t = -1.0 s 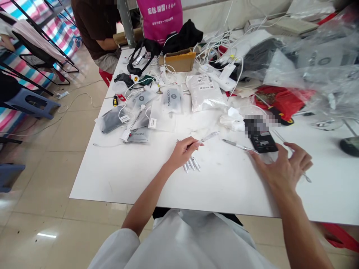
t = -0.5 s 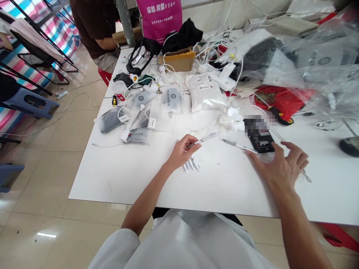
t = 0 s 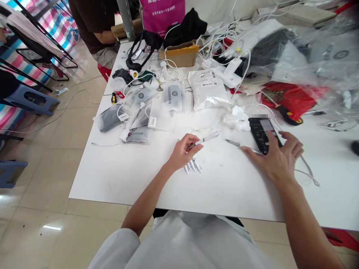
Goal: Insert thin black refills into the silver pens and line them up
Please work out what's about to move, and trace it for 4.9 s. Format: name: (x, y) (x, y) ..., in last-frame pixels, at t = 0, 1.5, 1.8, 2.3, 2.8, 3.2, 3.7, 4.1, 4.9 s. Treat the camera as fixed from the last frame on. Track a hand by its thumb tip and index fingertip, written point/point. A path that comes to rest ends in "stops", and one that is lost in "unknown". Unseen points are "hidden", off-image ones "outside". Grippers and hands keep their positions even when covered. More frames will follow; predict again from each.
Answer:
silver pen with gray grip: (204, 140) (205, 140) (204, 139) (208, 142) (216, 151) (215, 146) (242, 143) (240, 145) (197, 152)
left hand: (203, 146)/(200, 143) (199, 142)/(202, 147) (200, 143)/(201, 148) (203, 146)/(202, 152) (210, 157)/(215, 153) (211, 152)/(208, 150) (182, 133)/(187, 134) (179, 130)/(184, 132) (182, 131)/(184, 132)
right hand: (243, 147)/(264, 133) (251, 154)/(270, 147) (251, 154)/(268, 146) (248, 155)/(266, 145) (222, 152)/(221, 147) (222, 146)/(225, 146) (263, 129)/(254, 141) (258, 133)/(249, 143) (202, 161)/(194, 153)

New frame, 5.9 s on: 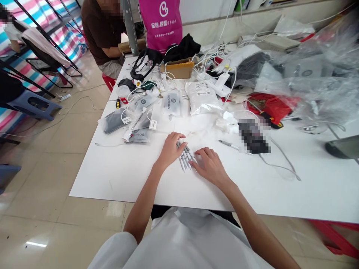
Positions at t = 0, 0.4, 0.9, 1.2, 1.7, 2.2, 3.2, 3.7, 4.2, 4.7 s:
silver pen with gray grip: (194, 149) (197, 149) (203, 148) (208, 144) (205, 149) stops
silver pen with gray grip: (229, 145) (229, 145) (229, 145) (229, 145) (230, 144) (234, 137) (198, 141) (196, 142) (194, 140) (192, 138)
silver pen with gray grip: (181, 161) (180, 155) (179, 150) (178, 147) (178, 149) (176, 149) (175, 164) stops
silver pen with gray grip: (191, 156) (192, 151) (195, 150) (199, 147) (195, 153) stops
left hand: (186, 144)/(186, 139) (187, 158)/(184, 153) (192, 157)/(193, 152) (195, 156)/(198, 152) (194, 163)/(197, 151) (195, 154)/(196, 141) (195, 140)/(194, 133) (193, 137)/(187, 141) (189, 134)/(190, 136) (180, 130)/(183, 135)
right hand: (192, 160)/(196, 155) (198, 157)/(200, 155) (201, 159)/(202, 155) (200, 161)/(199, 152) (229, 149)/(231, 141) (231, 141)/(230, 137) (199, 146)/(198, 144) (199, 145)/(197, 142) (200, 144)/(194, 139) (202, 143)/(196, 139)

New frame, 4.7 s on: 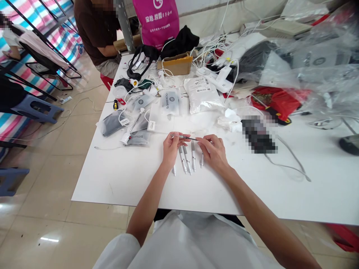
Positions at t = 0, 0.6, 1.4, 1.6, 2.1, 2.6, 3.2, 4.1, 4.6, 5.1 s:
silver pen with gray grip: (192, 139) (193, 139) (193, 140) (195, 142) (194, 144) (193, 145) (194, 146) (196, 147) (200, 144) (200, 141)
left hand: (178, 132)/(181, 136) (178, 132)/(181, 136) (185, 135)/(186, 137) (194, 140)/(194, 140) (194, 146)/(195, 144) (194, 144)/(195, 144) (194, 146)/(194, 145) (196, 148)/(195, 146) (190, 141)/(189, 139) (189, 141)/(188, 136)
right hand: (202, 144)/(196, 139) (203, 143)/(198, 139) (201, 145)/(198, 141) (199, 147)/(197, 141) (199, 148)/(195, 143) (199, 149)/(194, 143) (199, 148)/(197, 145) (198, 149)/(198, 147) (201, 146)/(200, 145) (203, 143)/(202, 144)

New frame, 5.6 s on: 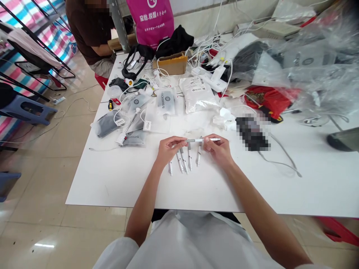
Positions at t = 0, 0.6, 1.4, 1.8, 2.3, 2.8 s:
silver pen with gray grip: (199, 154) (199, 154) (199, 154) (199, 154) (187, 152) (186, 150)
silver pen with gray grip: (202, 140) (234, 140) (229, 136) (188, 154) stops
silver pen with gray grip: (171, 164) (171, 164) (171, 164) (164, 159) (165, 156) (176, 152)
silver pen with gray grip: (190, 155) (190, 155) (190, 155) (190, 155) (182, 156) (186, 154)
left hand: (188, 144)/(188, 141) (169, 131)/(172, 132) (167, 130)/(170, 133) (175, 166)/(173, 151) (192, 183)/(184, 156) (196, 173)/(192, 151)
right hand: (206, 138)/(205, 142) (256, 125)/(247, 140) (251, 123)/(237, 137) (191, 165)/(185, 154) (192, 167)/(193, 150) (197, 168)/(191, 153)

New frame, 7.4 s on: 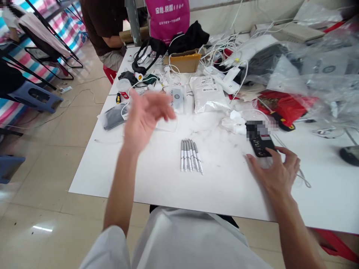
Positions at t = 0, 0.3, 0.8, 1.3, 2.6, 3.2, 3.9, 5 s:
silver pen with gray grip: (182, 155) (182, 155) (182, 155) (179, 152) (177, 136) (176, 136) (174, 139) (172, 140)
right hand: (249, 155)/(265, 147) (241, 152)/(261, 139) (244, 153)/(260, 142) (248, 155)/(266, 146) (244, 151)/(259, 142) (245, 152)/(260, 144) (240, 154)/(251, 143) (250, 154)/(267, 146)

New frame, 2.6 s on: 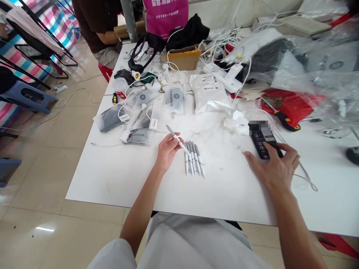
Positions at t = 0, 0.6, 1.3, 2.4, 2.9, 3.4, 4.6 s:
right hand: (247, 153)/(263, 143) (248, 154)/(264, 145) (244, 157)/(255, 145) (253, 156)/(272, 148) (253, 155)/(269, 149) (245, 150)/(264, 137) (250, 154)/(265, 145)

